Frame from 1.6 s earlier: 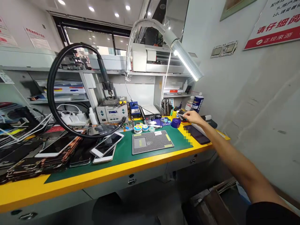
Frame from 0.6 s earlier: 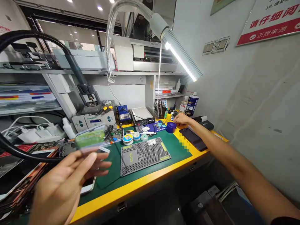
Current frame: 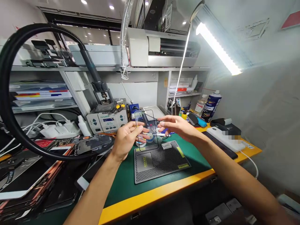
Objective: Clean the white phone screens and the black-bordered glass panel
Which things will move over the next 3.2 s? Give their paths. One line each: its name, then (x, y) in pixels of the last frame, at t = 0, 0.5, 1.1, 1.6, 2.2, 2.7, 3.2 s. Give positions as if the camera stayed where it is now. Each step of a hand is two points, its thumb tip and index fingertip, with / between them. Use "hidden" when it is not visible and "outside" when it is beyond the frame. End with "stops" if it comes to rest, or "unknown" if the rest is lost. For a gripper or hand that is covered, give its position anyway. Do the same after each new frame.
black-bordered glass panel: (146, 130) (147, 133) (147, 134) (148, 133) (149, 133) (146, 134) (153, 162)
left hand: (146, 126)/(144, 126) (146, 130)/(145, 130) (143, 131)/(144, 134) (144, 132)/(145, 135) (144, 131)/(145, 135) (143, 132)/(142, 135) (154, 150)/(153, 149)
right hand: (162, 125)/(158, 122) (157, 130)/(156, 133) (157, 132)/(157, 132) (157, 130)/(158, 133) (157, 129)/(158, 133) (158, 125)/(159, 129) unknown

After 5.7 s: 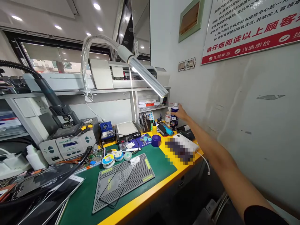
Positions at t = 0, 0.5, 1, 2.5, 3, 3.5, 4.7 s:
dark blue spray can: (174, 117) (159, 159) hidden hidden hidden hidden hidden

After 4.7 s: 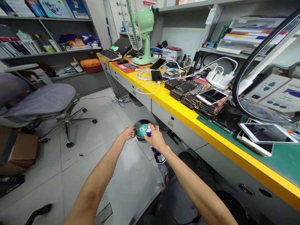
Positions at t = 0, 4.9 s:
thin metal tool: (136, 128) (131, 121)
left hand: (138, 126)/(139, 127) (132, 126)/(131, 123)
right hand: (147, 136)/(148, 125) (175, 151)/(178, 151)

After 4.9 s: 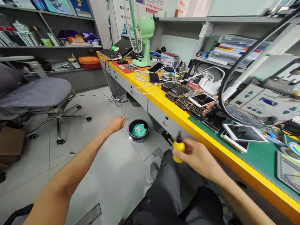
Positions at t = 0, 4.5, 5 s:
small yellow bottle with black nozzle: (179, 150) (140, 116) (139, 116)
thin metal tool: (127, 119) (130, 114) (130, 116)
left hand: (127, 124)/(127, 121) (129, 118)/(127, 116) (130, 115)/(130, 117)
right hand: (166, 146)/(169, 147) (140, 119)/(142, 116) (138, 118)/(139, 115)

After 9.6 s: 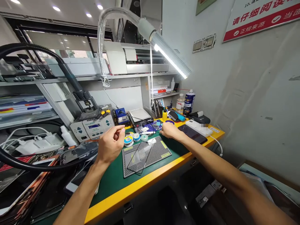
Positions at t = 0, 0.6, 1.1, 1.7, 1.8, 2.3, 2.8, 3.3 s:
black-bordered glass panel: (139, 157) (139, 157) (142, 155) (130, 137) (129, 127) (133, 131) stops
left hand: (125, 130)/(125, 128) (128, 147)/(128, 146) (144, 158)/(133, 145) (132, 133)/(129, 140) (127, 127)/(125, 131) (130, 131)/(130, 134) (132, 133)/(132, 138) (132, 133)/(132, 138)

